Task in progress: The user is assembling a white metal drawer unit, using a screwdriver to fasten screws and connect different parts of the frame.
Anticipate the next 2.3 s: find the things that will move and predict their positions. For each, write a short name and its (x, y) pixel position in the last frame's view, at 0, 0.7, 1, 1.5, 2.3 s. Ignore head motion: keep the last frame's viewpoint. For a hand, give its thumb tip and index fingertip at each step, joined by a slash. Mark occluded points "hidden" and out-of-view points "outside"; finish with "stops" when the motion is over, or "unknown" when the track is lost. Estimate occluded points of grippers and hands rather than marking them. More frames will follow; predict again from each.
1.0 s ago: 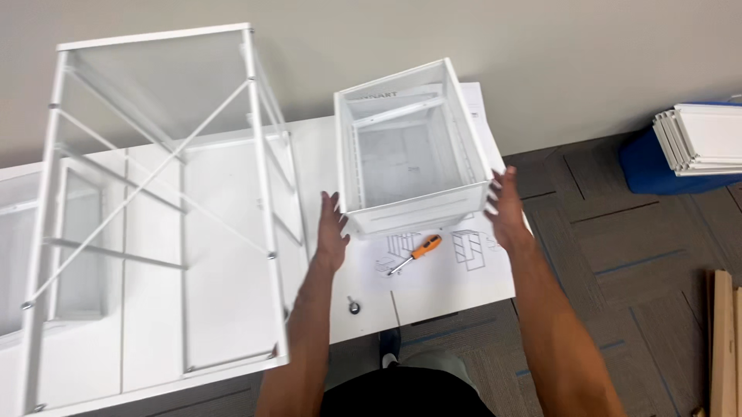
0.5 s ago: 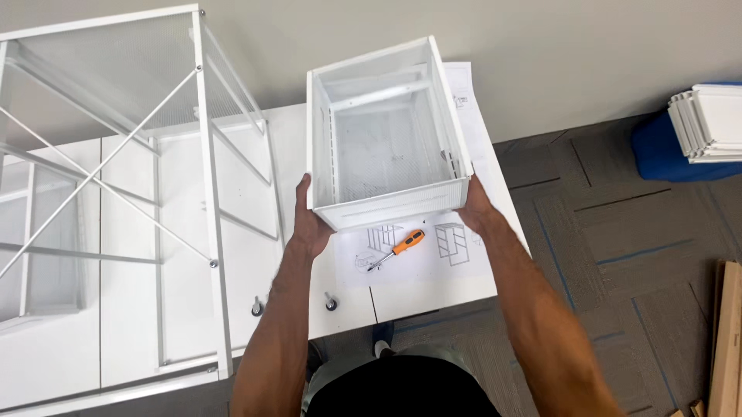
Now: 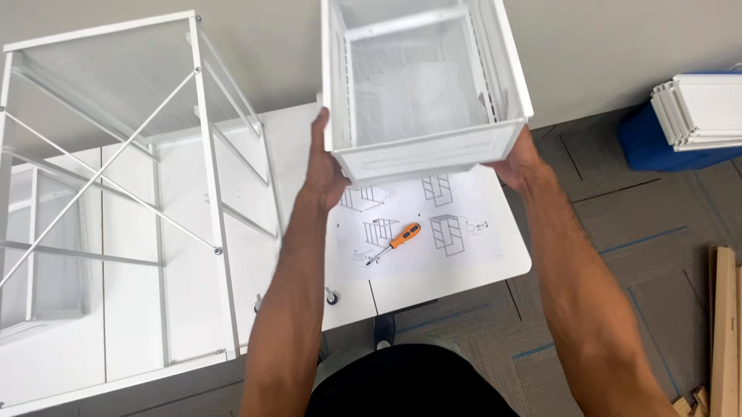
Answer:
white mesh drawer stack: (420, 81) (426, 122) (426, 122) (426, 129) (426, 129)
orange-handled screwdriver: (398, 241) (398, 241) (398, 241) (398, 241) (314, 331)
left hand: (318, 101)/(360, 113) (353, 144)/(369, 155) (353, 182)/(352, 181) (362, 230)/(362, 227) (260, 322)/(267, 312)
right hand: (531, 98)/(480, 120) (522, 129)/(478, 139) (523, 145)/(491, 152) (409, 245)/(403, 225) (316, 341)/(325, 328)

